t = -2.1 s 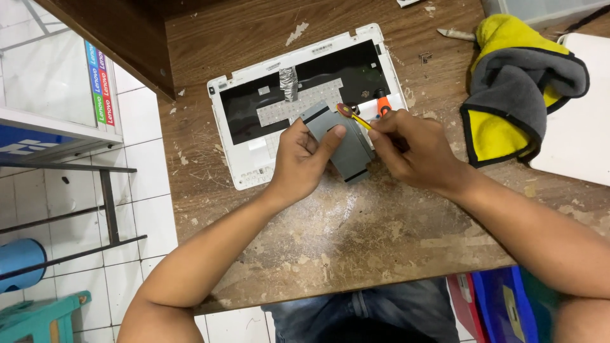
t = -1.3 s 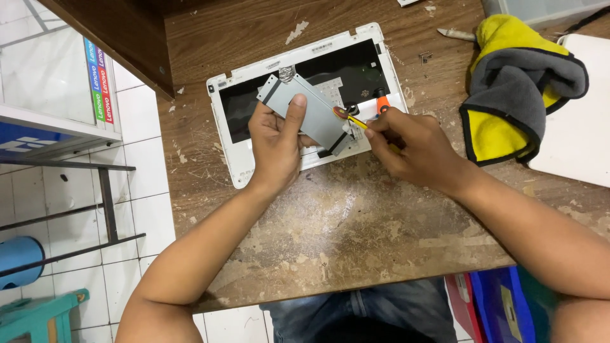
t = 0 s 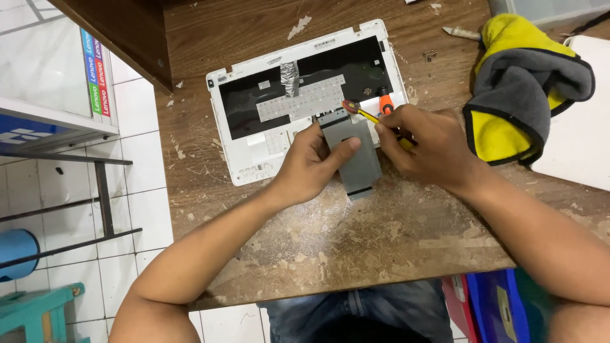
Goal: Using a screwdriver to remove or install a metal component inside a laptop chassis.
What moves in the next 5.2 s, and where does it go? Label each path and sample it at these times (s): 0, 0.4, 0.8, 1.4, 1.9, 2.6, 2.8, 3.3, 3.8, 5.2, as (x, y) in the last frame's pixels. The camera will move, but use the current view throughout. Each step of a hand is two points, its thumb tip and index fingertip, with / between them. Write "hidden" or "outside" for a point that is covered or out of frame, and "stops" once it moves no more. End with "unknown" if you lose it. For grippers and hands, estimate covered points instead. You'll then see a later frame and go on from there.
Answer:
gray metal plate with black strips: (351, 152) (338, 144) (339, 145) (331, 133) (322, 124) (302, 106) (300, 103) (307, 108) (343, 144) (342, 143)
yellow-handled tool with reddish oval head: (372, 118) (385, 112) (369, 119) (364, 123) (365, 123) (369, 117) (370, 117) (369, 119) (371, 119) (364, 120)
left hand: (356, 140)/(352, 139) (340, 125)/(340, 127) (341, 120)/(346, 121) (324, 115)/(324, 121) (314, 107)/(314, 112) (285, 94)/(287, 98) (285, 92)/(286, 97) (300, 98)/(298, 100) (347, 129)/(346, 132) (346, 125)/(345, 127)
right hand: (379, 125)/(387, 127) (390, 119)/(395, 119) (376, 122)/(382, 127) (371, 129)/(378, 133) (372, 130)/(377, 135) (378, 124)/(380, 129) (375, 124)/(382, 128) (377, 124)/(379, 130) (376, 122)/(382, 131) (370, 128)/(373, 132)

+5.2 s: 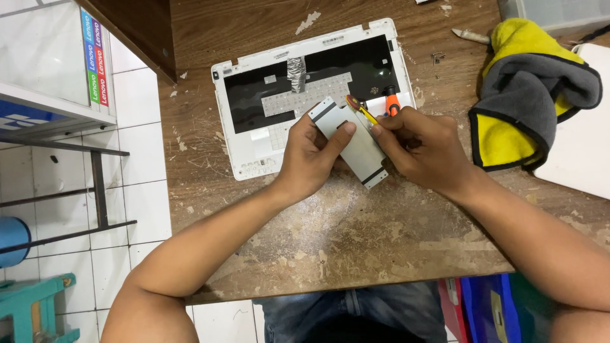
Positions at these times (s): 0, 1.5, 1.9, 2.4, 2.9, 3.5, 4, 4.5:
gray metal plate with black strips: (349, 141) (308, 99) (299, 97) (299, 96) (298, 92) (305, 97) (308, 99) (311, 102)
yellow-handled tool with reddish oval head: (372, 118) (373, 120) (375, 123) (373, 125) (362, 139) (371, 124) (366, 129) (359, 150)
left hand: (354, 123)/(353, 125) (293, 84)/(292, 88) (281, 87)/(288, 91) (278, 98)/(288, 101) (278, 91)/(288, 99) (288, 91)/(297, 98) (294, 99)/(302, 105) (293, 92)/(307, 95)
right hand: (377, 127)/(381, 131) (379, 128)/(385, 131) (380, 127)/(385, 130) (378, 129)/(385, 137) (372, 141)/(379, 153) (381, 127)/(385, 138) (378, 131)/(380, 142) (367, 153)/(371, 157)

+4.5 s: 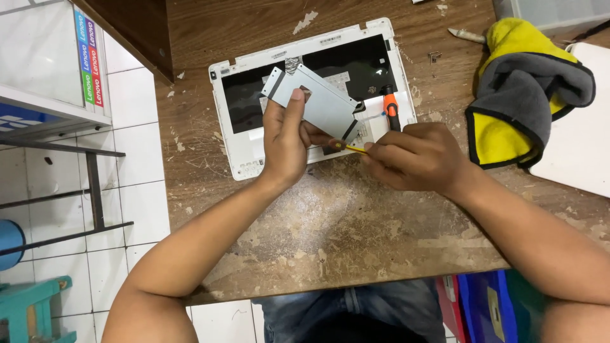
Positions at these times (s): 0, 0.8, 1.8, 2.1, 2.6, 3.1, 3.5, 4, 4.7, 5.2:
gray metal plate with black strips: (312, 102) (346, 138) (348, 132) (349, 132) (320, 109) (330, 116) (352, 133) (353, 139) (345, 150) (343, 149)
yellow-handled tool with reddish oval head: (360, 150) (385, 114) (379, 116) (379, 116) (379, 118) (380, 120) (381, 118) (395, 112) (382, 119) (382, 113)
left hand: (294, 92)/(308, 94) (337, 130)/(350, 126) (354, 122)/(352, 123) (353, 122)/(353, 123) (318, 99)/(318, 100) (323, 104)/(324, 103) (353, 119)/(354, 120) (354, 127)/(354, 127) (353, 112)/(356, 125) (352, 115)/(353, 132)
right hand: (368, 152)/(372, 156) (387, 118)/(390, 125) (385, 123)/(384, 122) (384, 122)/(383, 126) (384, 124)/(386, 132) (385, 126)/(388, 130) (388, 124)/(387, 129) (398, 117)/(398, 116) (382, 120)/(375, 115) (383, 116)/(375, 113)

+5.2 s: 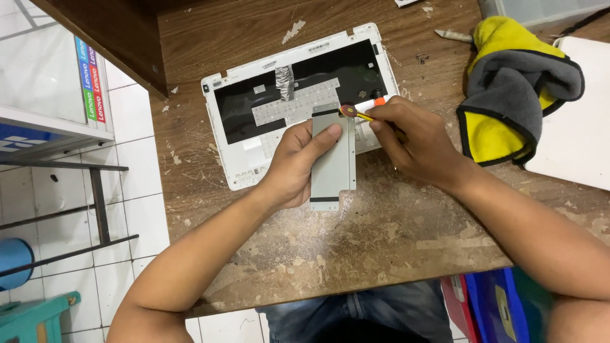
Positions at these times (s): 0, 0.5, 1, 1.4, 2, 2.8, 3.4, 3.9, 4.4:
gray metal plate with black strips: (332, 155) (328, 152) (324, 143) (324, 141) (333, 155) (328, 152) (318, 132) (313, 131) (335, 159)
yellow-handled tool with reddish oval head: (369, 118) (367, 122) (362, 134) (362, 134) (375, 118) (372, 124) (362, 145) (369, 147) (381, 125)
left hand: (339, 122)/(341, 138) (337, 116)/(340, 132) (327, 113)/(331, 126) (330, 110)/(335, 124) (345, 120)/(346, 135) (338, 117)/(336, 135) (316, 102)/(323, 117) (311, 95)/(317, 111) (343, 126)/(339, 144)
right hand: (370, 121)/(362, 118) (369, 125)/(360, 123) (362, 134)/(353, 133) (365, 135)/(357, 133) (378, 119)/(367, 117) (373, 126)/(362, 123) (368, 145)/(358, 144) (376, 146)/(363, 142) (384, 123)/(376, 121)

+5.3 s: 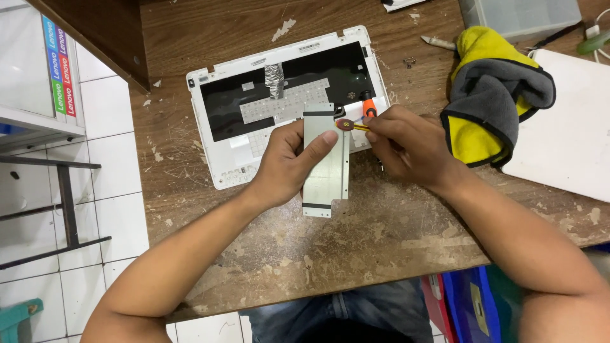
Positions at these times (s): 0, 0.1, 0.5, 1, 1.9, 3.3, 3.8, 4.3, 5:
gray metal plate with black strips: (324, 160) (324, 160) (317, 148) (303, 132) (324, 155) (298, 132) (332, 170) (331, 177) (330, 169)
yellow-handled tool with reddish oval head: (366, 128) (365, 129) (356, 139) (349, 151) (364, 127) (358, 155) (375, 121) (376, 135) (366, 128)
left hand: (327, 131)/(326, 148) (327, 129)/(327, 147) (320, 114)/(323, 131) (293, 107)/(298, 120) (328, 132)/(329, 146) (291, 93)/(302, 111) (346, 149)/(342, 168) (339, 157)/(336, 175) (331, 146)/(328, 167)
right hand: (370, 129)/(365, 126) (368, 130)/(363, 127) (362, 140)/(352, 135) (357, 147)/(344, 145) (361, 129)/(361, 132) (360, 157)/(353, 152) (373, 123)/(371, 120) (370, 136)/(376, 136) (366, 126)/(378, 134)

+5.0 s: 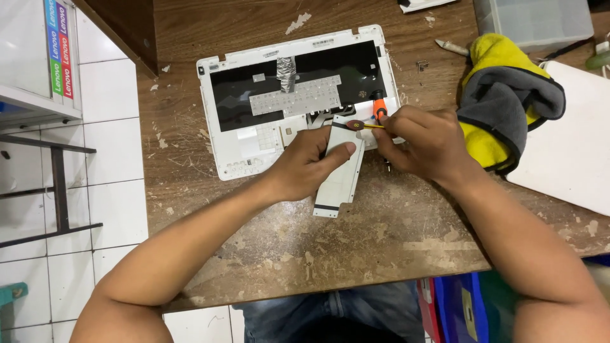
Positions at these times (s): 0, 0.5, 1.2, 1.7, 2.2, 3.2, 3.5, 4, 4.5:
gray metal plate with black strips: (339, 166) (344, 186) (340, 164) (338, 155) (335, 148) (344, 168) (344, 161) (344, 151) (341, 151)
yellow-handled tool with reddish oval head: (377, 127) (364, 138) (364, 133) (373, 126) (381, 120) (362, 138) (364, 136) (374, 119) (368, 122)
left hand: (342, 143)/(337, 164) (359, 164)/(344, 185) (349, 143)/(346, 164) (342, 137)/(345, 150) (342, 129)/(346, 141) (341, 156)/(353, 153) (353, 162)/(369, 139) (327, 138)/(369, 129) (318, 124)/(364, 134)
right hand: (378, 125)/(389, 133) (366, 137)/(376, 144) (367, 133)/(374, 139) (375, 123)/(383, 130) (380, 121)/(388, 127) (368, 137)/(377, 143) (367, 135)/(376, 141) (379, 117)/(386, 127) (373, 124)/(383, 135)

